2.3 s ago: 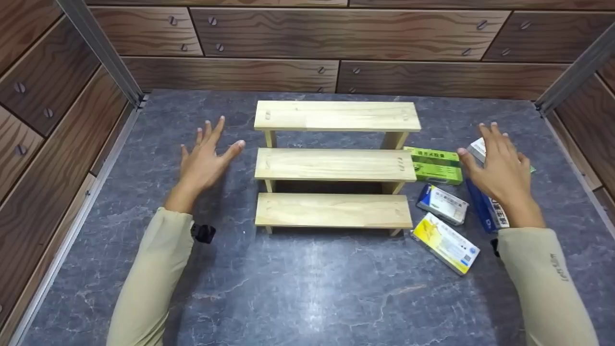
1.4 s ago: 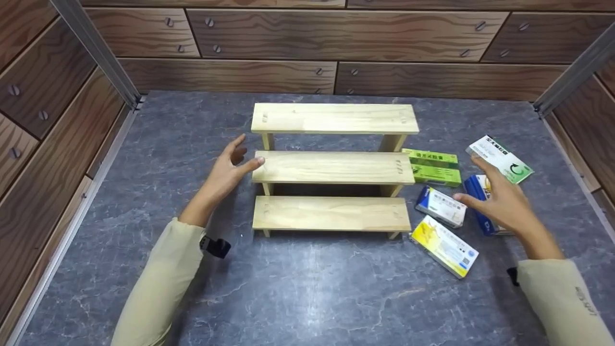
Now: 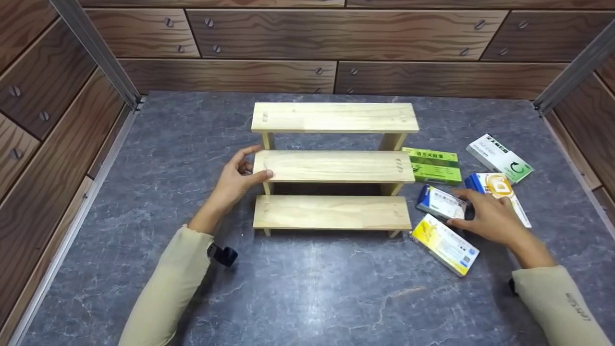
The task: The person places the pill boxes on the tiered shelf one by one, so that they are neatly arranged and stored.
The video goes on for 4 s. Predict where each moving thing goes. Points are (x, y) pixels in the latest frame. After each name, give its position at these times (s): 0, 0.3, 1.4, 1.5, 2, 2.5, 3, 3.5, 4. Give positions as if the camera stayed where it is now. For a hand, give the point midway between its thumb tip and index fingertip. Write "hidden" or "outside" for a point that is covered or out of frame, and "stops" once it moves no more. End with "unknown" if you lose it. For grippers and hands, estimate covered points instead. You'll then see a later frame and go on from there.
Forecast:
small white and blue pill box: (442, 204) (447, 203) (471, 146) (466, 140) (449, 116) (420, 90) (374, 89) (348, 98) (332, 102)
right hand: (453, 210) (460, 208) (485, 155) (480, 149) (461, 124) (434, 99) (390, 100) (367, 107) (350, 110)

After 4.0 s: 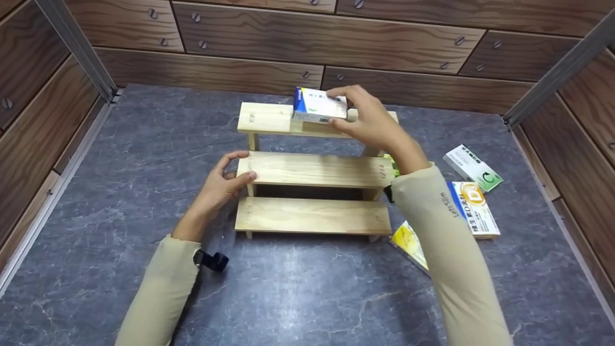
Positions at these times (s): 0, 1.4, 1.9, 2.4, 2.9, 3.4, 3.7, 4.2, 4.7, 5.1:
small white and blue pill box: (320, 106) (283, 112) stops
right hand: (337, 115) (300, 119) (301, 120) (313, 115) (362, 109) (410, 118) (430, 130) (440, 147) (456, 169) (459, 188)

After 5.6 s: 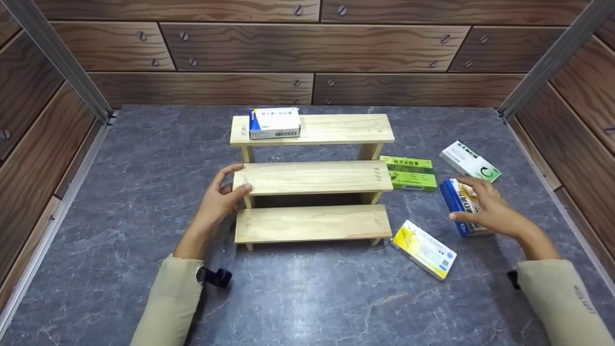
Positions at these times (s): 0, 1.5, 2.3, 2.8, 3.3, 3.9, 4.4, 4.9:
orange, white and blue vitamin D box: (465, 206) (464, 205) (457, 211) (458, 211) (448, 212) (445, 214) (446, 214) (450, 206)
right hand: (457, 201) (465, 212) (459, 215) (466, 208) (456, 215) (455, 216) (461, 217) (465, 210)

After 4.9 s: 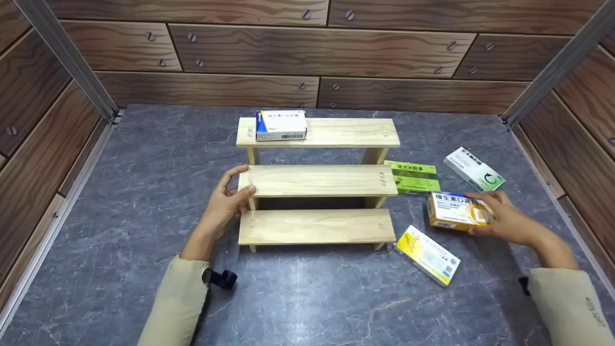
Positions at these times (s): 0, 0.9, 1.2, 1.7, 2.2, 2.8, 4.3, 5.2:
orange, white and blue vitamin D box: (459, 211) (451, 155) (436, 129) (406, 118) (374, 119) hidden (355, 126) (355, 126)
right hand: (469, 216) (462, 164) (450, 142) (419, 128) (386, 128) unknown

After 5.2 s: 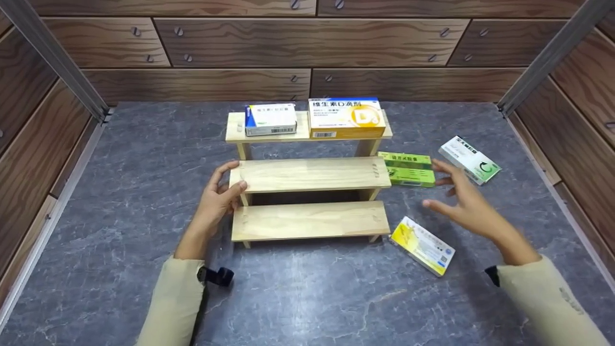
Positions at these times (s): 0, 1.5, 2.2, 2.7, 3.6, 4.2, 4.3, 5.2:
flat yellow and white pill box: (422, 245) (421, 244) (423, 239) (442, 220) (436, 182) (395, 175) (386, 176) (343, 173)
right hand: (432, 185) (426, 252) (431, 246) (450, 231) (442, 194) (405, 188) (397, 187) (358, 184)

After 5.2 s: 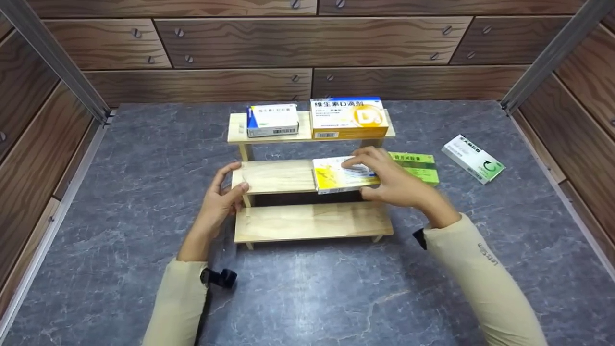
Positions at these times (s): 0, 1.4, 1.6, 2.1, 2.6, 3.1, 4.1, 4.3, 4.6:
right hand: (361, 184) (363, 183) (363, 184) (362, 183) (377, 177) (413, 170) (417, 159) (414, 161) (414, 166)

